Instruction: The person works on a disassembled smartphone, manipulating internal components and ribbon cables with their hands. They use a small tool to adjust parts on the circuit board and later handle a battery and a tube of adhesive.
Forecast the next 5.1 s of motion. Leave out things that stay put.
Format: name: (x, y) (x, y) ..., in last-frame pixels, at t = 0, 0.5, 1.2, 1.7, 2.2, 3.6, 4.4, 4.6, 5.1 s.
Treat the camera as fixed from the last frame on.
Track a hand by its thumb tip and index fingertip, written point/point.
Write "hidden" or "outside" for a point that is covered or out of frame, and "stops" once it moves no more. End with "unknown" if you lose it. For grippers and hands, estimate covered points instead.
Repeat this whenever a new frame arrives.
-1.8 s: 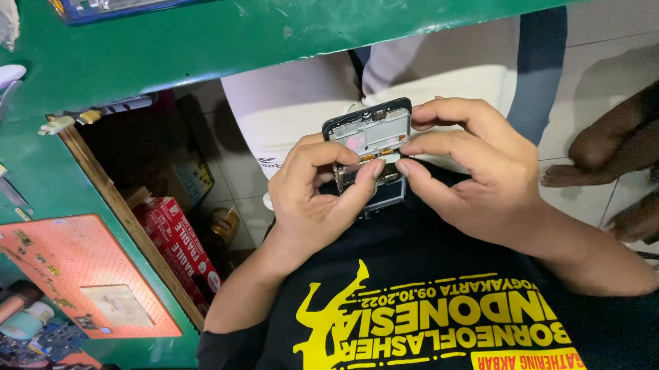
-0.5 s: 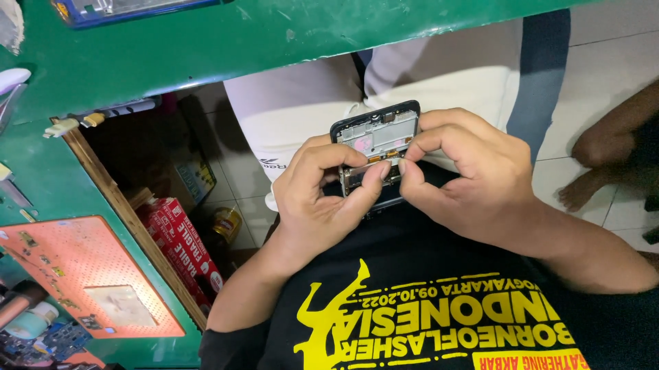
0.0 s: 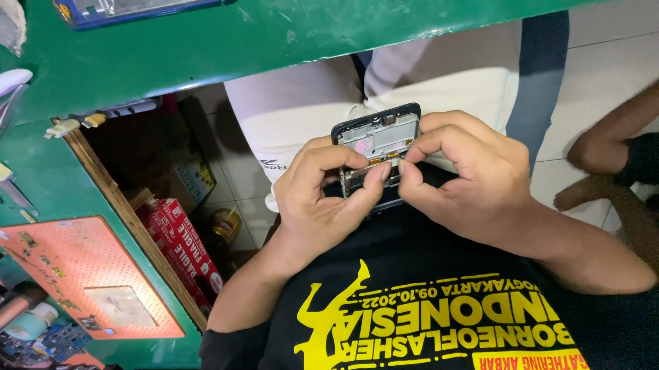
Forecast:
phone motherboard: (369, 176) (374, 173) (368, 175) (368, 177) (370, 179) (383, 177) (385, 179) (386, 179) (384, 174)
left hand: (383, 167)/(358, 163) (377, 163)/(346, 155) (379, 165)/(351, 162) (381, 170)/(355, 166) (384, 170)/(358, 169) (368, 167)/(353, 157) (373, 175)/(367, 170) (375, 180)/(375, 176) (345, 170)/(348, 154)
right hand: (410, 155)/(413, 155) (423, 162)/(441, 140) (399, 159)/(406, 149) (403, 156)/(406, 154) (406, 160)/(408, 155) (407, 156)/(433, 125) (404, 170)/(417, 105) (401, 169)/(409, 108) (409, 215)/(444, 110)

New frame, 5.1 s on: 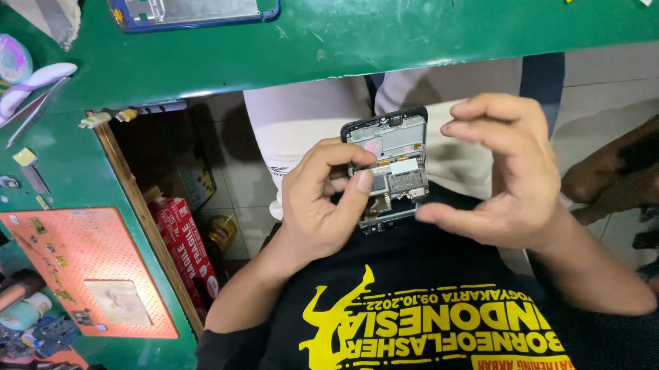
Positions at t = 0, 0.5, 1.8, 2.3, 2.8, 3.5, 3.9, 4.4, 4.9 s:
opened black smartphone chassis: (388, 168) (395, 181) (436, 80) (415, 47) (392, 50) (390, 44) stops
phone motherboard: (394, 182) (394, 194) (427, 104) (414, 60) (414, 43) (428, 40) stops
drawer with red fragile tape: (181, 247) (181, 247) (181, 247) (181, 247) (181, 247) hidden hidden (226, 293) (233, 277)
left hand: (365, 173)/(367, 159) (354, 191)/(373, 164) (421, 157)/(452, 11) (382, 106)/outside (386, 127)/(382, 54) (192, 270)/(200, 271) (199, 280)/(203, 278) (232, 284)/(239, 264) (194, 296)/(191, 286)
right hand: (418, 219)/(456, 126) (421, 203)/(426, 191) (487, 100)/(461, 67) (445, 122)/(426, 132) (374, 136)/(376, 140) (336, 152)/(333, 158) (331, 151)/(329, 159) (326, 144)/(325, 153) (329, 144)/(321, 152)

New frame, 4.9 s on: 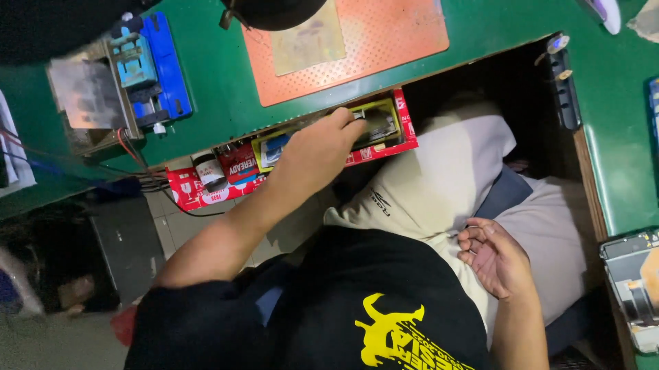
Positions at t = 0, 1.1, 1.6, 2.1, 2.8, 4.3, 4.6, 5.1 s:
phone motherboard: (644, 321) (644, 321) (644, 321) (644, 321) outside outside outside outside
white paste syringe: hidden (493, 245) outside outside outside outside outside outside
small black syringe cap: hidden hidden (648, 369) hidden hidden outside outside outside
left hand: (350, 139)/(358, 133) (471, 237)/(484, 229) outside/(649, 365) outside outside outside outside outside
right hand: (487, 229)/(469, 220) (491, 287)/(515, 259) outside outside outside outside outside outside

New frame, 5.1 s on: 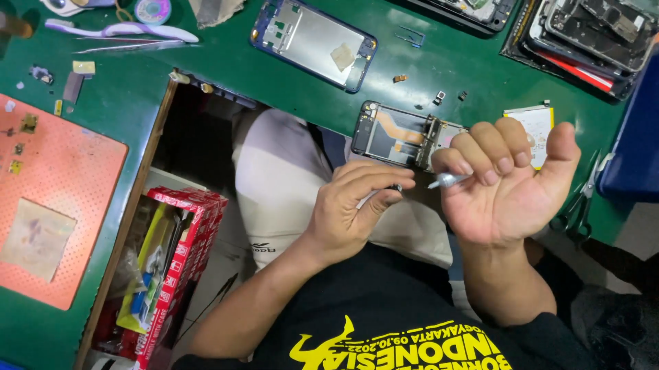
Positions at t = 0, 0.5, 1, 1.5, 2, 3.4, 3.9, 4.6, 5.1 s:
opened black smartphone chassis: (409, 139) (409, 139) (409, 139) (409, 139) (409, 139) (411, 191) (398, 250) (395, 244) (390, 241)
phone motherboard: (427, 143) (427, 143) (427, 143) (427, 143) (427, 143) (420, 195) (409, 256) (415, 223) (410, 212)
drawer with red fragile tape: (165, 272) (165, 272) (165, 272) (154, 290) (152, 256) (177, 224) stops
white paste syringe: (479, 172) (437, 195) (398, 223) (143, 254) hidden hidden hidden hidden hidden
small black syringe cap: (395, 188) (385, 214) (353, 230) hidden hidden hidden hidden hidden hidden
left hand: (401, 195)/(412, 184) (379, 222)/(394, 212) (357, 229)/(355, 214) (138, 284)/(126, 284) (168, 258)/(92, 261) (388, 218)/(410, 156) (377, 280)/(402, 200) (390, 223)/(403, 190) (388, 214)/(401, 187)
right hand: (568, 127)/(526, 169) (527, 161)/(482, 204) (435, 235)/(423, 238) (310, 236)/(285, 215) (320, 243)/(306, 234) (462, 225)/(458, 211) (444, 235)/(438, 223) (421, 244)/(438, 234) (408, 241)/(431, 217)

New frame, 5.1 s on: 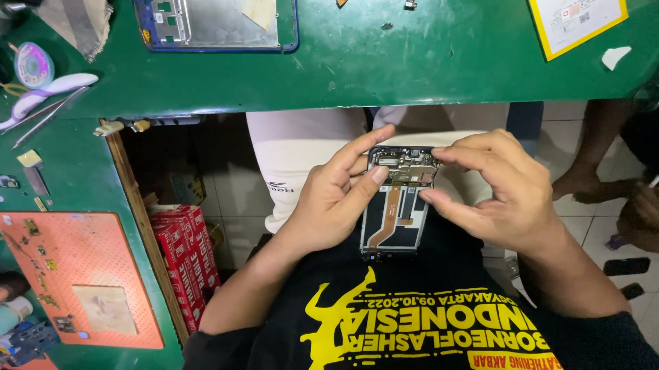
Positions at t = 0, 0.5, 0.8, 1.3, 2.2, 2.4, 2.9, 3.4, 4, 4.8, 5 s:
opened black smartphone chassis: (397, 202) (399, 204) (398, 206) (395, 208) (396, 211) (393, 210) (389, 209) (383, 205) (387, 209) (374, 208) (383, 210)
phone motherboard: (404, 169) (405, 169) (405, 172) (399, 175) (399, 179) (397, 175) (394, 173) (386, 168) (390, 173) (374, 174) (383, 178)
left hand: (382, 173)/(390, 129) (380, 177)/(391, 132) (379, 179)/(393, 135) (375, 180)/(390, 139) (374, 180)/(391, 148) (390, 184)/(390, 153) (384, 181)/(384, 153) (377, 175)/(376, 144) (383, 182)/(381, 150) (367, 184)/(362, 154) (375, 187)/(374, 155)
right hand: (422, 190)/(441, 153) (421, 190)/(438, 154) (418, 186)/(441, 157) (411, 192)/(430, 160) (422, 173)/(425, 160) (418, 170)/(421, 160) (430, 182)/(414, 155) (415, 203)/(411, 193) (419, 199)/(415, 199) (408, 256)/(406, 243) (417, 228)/(411, 205)

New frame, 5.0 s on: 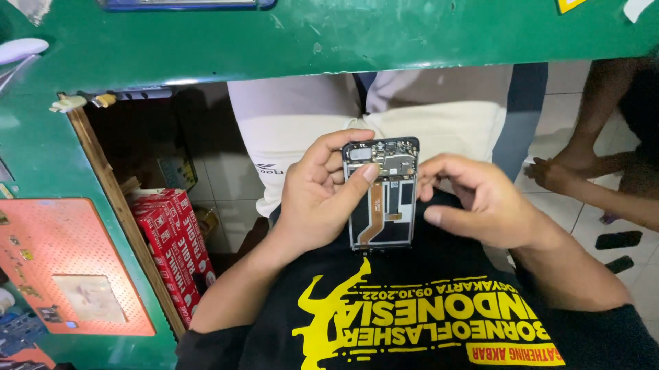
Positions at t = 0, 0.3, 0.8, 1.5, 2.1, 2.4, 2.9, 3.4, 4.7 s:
opened black smartphone chassis: (381, 194) (397, 206) (399, 205) (372, 212) (380, 203) (380, 203) (378, 203) (376, 201) (384, 207)
phone motherboard: (382, 160) (402, 170) (405, 167) (375, 170) (386, 158) (385, 158) (382, 158) (372, 156) (391, 159)
small square camera module: outside outside outside outside outside outside (392, 46) (376, 147) (386, 157)
left hand: (374, 169)/(372, 133) (390, 181)/(392, 142) (373, 170)/(393, 145) (362, 183)/(398, 137) (375, 165)/(404, 123) (375, 167)/(402, 126) (373, 166)/(398, 126) (371, 167)/(391, 116) (373, 175)/(405, 126)
right hand: (418, 213)/(412, 188) (412, 174)/(411, 160) (417, 169)/(416, 159) outside outside outside outside (377, 161)/(381, 150) (394, 192)/(385, 171)

